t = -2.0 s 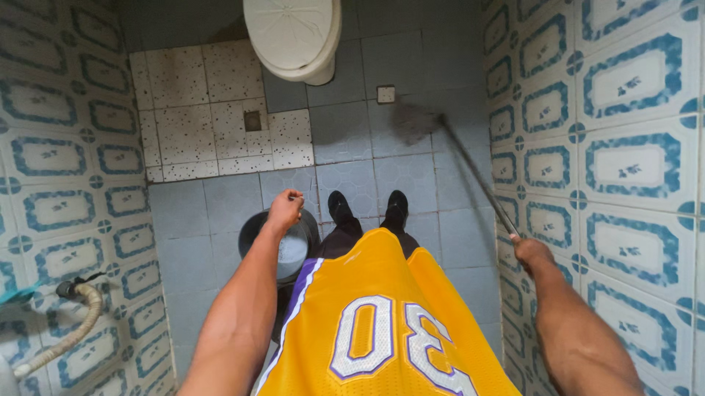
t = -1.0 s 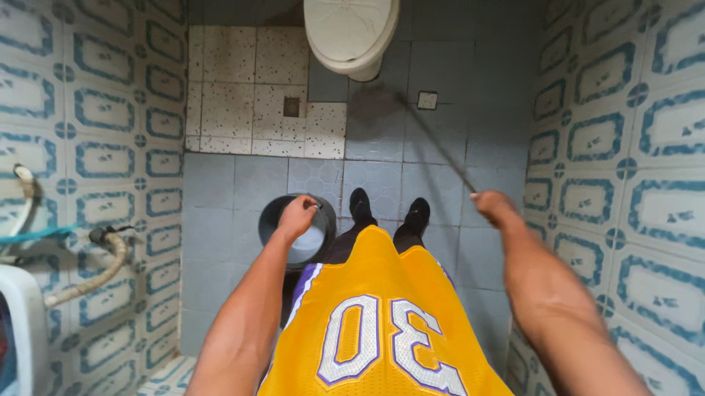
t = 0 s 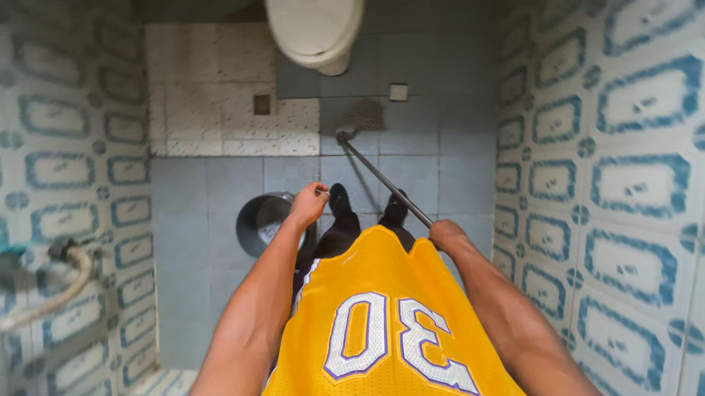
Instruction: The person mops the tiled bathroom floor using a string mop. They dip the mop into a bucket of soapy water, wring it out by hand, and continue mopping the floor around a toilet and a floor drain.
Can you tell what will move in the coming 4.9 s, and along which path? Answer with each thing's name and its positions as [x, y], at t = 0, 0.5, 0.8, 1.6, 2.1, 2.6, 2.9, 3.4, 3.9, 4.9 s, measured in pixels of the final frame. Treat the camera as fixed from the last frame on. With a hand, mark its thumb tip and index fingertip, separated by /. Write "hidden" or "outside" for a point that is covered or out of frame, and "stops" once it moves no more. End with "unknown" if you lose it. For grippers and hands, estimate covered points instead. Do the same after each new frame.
string mop with metal handle: [380, 176] [444, 165] [510, 191] [403, 193] [496, 192] [416, 191] [379, 178] [477, 189] [445, 184] [517, 184]
left hand: [326, 196]/[324, 191] [334, 196]/[330, 191] [343, 190]/[340, 186] [320, 199]/[317, 195] [336, 187]/[334, 182] [328, 194]/[327, 190] [321, 194]/[319, 192] [334, 189]/[333, 186] [328, 193]/[327, 191] [358, 192]/[356, 188]
right hand: [424, 230]/[437, 237] [487, 223]/[496, 233] [531, 267]/[532, 276] [440, 221]/[452, 230] [514, 263]/[519, 286] [444, 275]/[452, 277] [415, 233]/[429, 244] [492, 259]/[496, 275] [452, 255]/[457, 253] [515, 245]/[512, 262]

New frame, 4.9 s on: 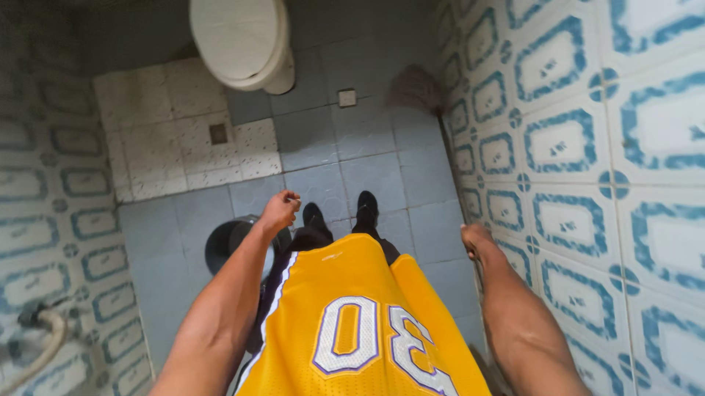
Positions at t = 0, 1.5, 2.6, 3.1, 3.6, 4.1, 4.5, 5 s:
string mop with metal handle: [452, 165] [425, 185] [356, 211] [444, 190] [326, 187] [392, 164] [373, 162] [333, 166]
left hand: [299, 202]/[298, 199] [278, 209]/[278, 206] [260, 215]/[260, 212] [274, 204]/[275, 200] [261, 218]/[261, 215] [254, 214]/[254, 211] [250, 206]/[251, 203] [237, 231]/[237, 229]
right hand: [462, 224]/[463, 241] [455, 253]/[465, 263] [398, 240]/[413, 250] [447, 242]/[455, 256] [363, 228]/[374, 231] [410, 213]/[412, 225] [382, 204]/[387, 208] [383, 200]/[395, 201]

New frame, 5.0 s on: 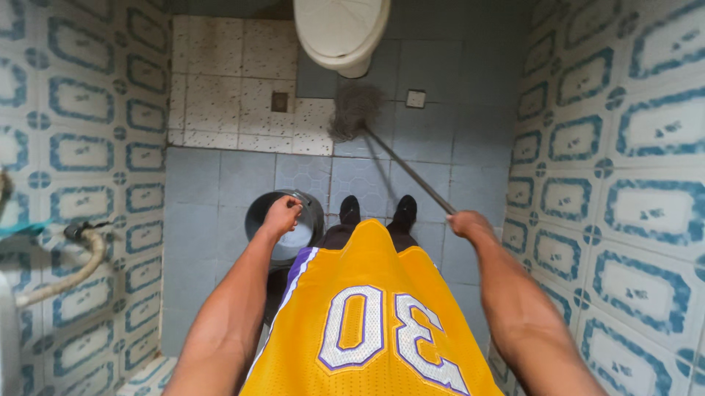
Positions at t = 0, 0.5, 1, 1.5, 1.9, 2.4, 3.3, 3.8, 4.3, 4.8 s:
string mop with metal handle: [408, 168] [492, 215] [392, 176] [460, 188] [467, 225] [385, 194] [455, 199] [391, 189] [503, 221] [401, 192]
left hand: [301, 206]/[301, 204] [343, 179]/[344, 176] [316, 192]/[316, 189] [333, 187]/[334, 183] [348, 187]/[348, 184] [328, 201]/[328, 198] [329, 201]/[329, 197] [312, 176]/[319, 182] [320, 147]/[341, 160] [314, 160]/[329, 164]
right hand: [449, 216]/[459, 220] [482, 268]/[485, 279] [420, 232]/[431, 236] [491, 256]/[501, 267] [471, 303]/[474, 310] [422, 263]/[430, 264] [465, 280]/[468, 284] [434, 241]/[443, 246] [493, 279]/[492, 285] [427, 250]/[435, 257]

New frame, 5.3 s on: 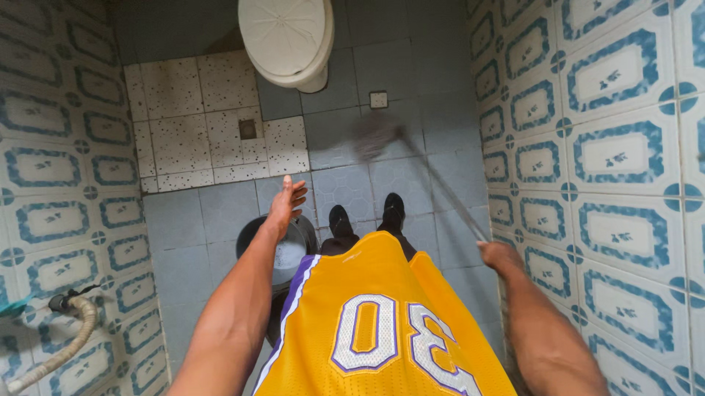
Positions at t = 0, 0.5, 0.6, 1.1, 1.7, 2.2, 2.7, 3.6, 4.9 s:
string mop with metal handle: [437, 179] [448, 207] [422, 201] [400, 202] [470, 213] [394, 165] [458, 106] [462, 21] [382, 106]
left hand: [285, 179]/[302, 182] [302, 181]/[317, 185] [300, 184]/[315, 188] [289, 188]/[305, 191] [306, 175]/[322, 180] [305, 158]/[320, 161] [339, 105]/[346, 112] [401, 61]/[403, 72] [324, 140]/[333, 146]
right hand: [478, 241]/[486, 247] [469, 274]/[479, 282] [456, 271]/[468, 275] [443, 232]/[456, 238] [475, 256]/[483, 267] [427, 215]/[440, 230] [487, 148]/[495, 160] [502, 86]/[500, 88] [452, 132]/[462, 138]

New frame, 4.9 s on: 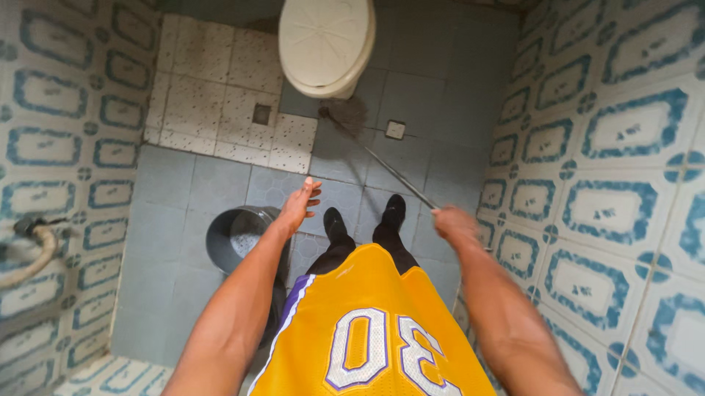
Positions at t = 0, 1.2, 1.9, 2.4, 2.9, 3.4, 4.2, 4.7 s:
string mop with metal handle: [380, 161] [434, 160] [512, 99] [435, 77] [514, 102] [418, 69] [497, 151] [405, 142]
left hand: [307, 181]/[319, 183] [335, 166]/[347, 168] [384, 118]/[389, 120] [372, 113]/[375, 118] [366, 126]/[370, 133] [346, 135]/[350, 141] [350, 147]/[357, 153] [329, 164]/[340, 169]
right hand: [436, 211]/[445, 218] [481, 225]/[488, 237] [501, 146]/[502, 160] [479, 135]/[485, 144] [486, 165]/[485, 168] [456, 117]/[462, 123] [477, 225]/[476, 228] [437, 214]/[448, 221]

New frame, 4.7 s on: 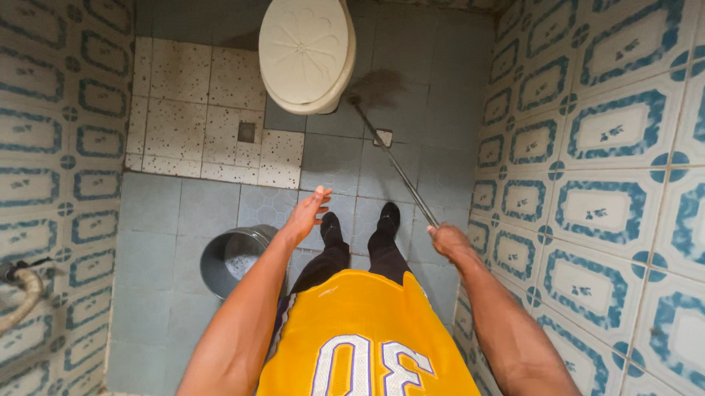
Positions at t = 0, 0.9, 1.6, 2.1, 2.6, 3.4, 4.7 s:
string mop with metal handle: [392, 158] [482, 96] [430, 73] [489, 156] [379, 200] [462, 214] [443, 224]
left hand: [318, 190]/[329, 191] [344, 151]/[342, 147] [319, 155]/[321, 152] [328, 159]/[336, 159] [307, 194]/[319, 196] [323, 185]/[334, 185] [356, 198]/[361, 198]
right hand: [430, 228]/[441, 233] [479, 159]/[486, 168] [470, 132]/[482, 146] [477, 223]/[479, 231] [404, 282]/[416, 283] [480, 284]/[487, 293] [485, 301]/[495, 303]

